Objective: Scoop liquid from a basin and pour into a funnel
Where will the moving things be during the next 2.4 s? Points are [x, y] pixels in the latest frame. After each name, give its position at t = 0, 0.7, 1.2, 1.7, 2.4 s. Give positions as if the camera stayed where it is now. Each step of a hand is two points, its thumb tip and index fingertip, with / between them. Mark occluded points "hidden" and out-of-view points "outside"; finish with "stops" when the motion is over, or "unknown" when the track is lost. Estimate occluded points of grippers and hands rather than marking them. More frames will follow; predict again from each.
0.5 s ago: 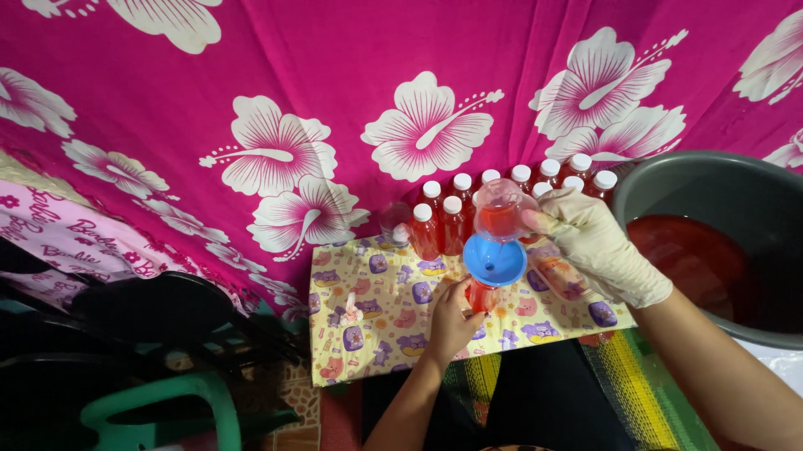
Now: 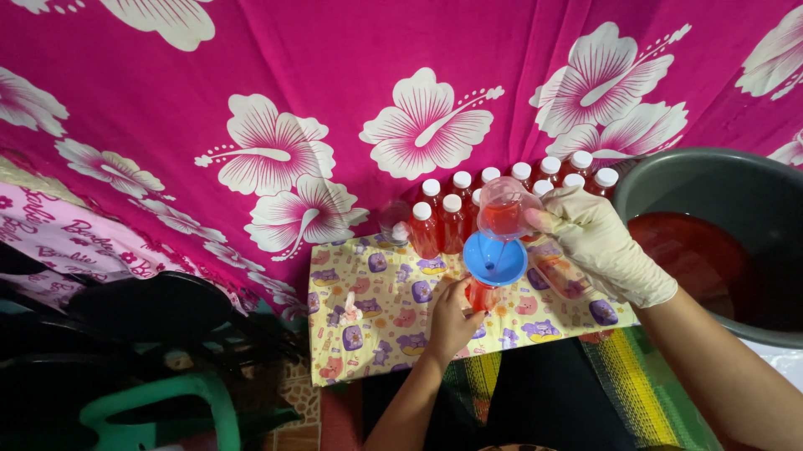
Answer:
clear plastic measuring cup: [504, 208] [510, 207] [515, 198] [524, 180] [508, 211]
right hand: [526, 220]/[542, 238] [528, 222]/[544, 239] [534, 209]/[553, 229] [544, 204]/[587, 224] [549, 217]/[553, 226]

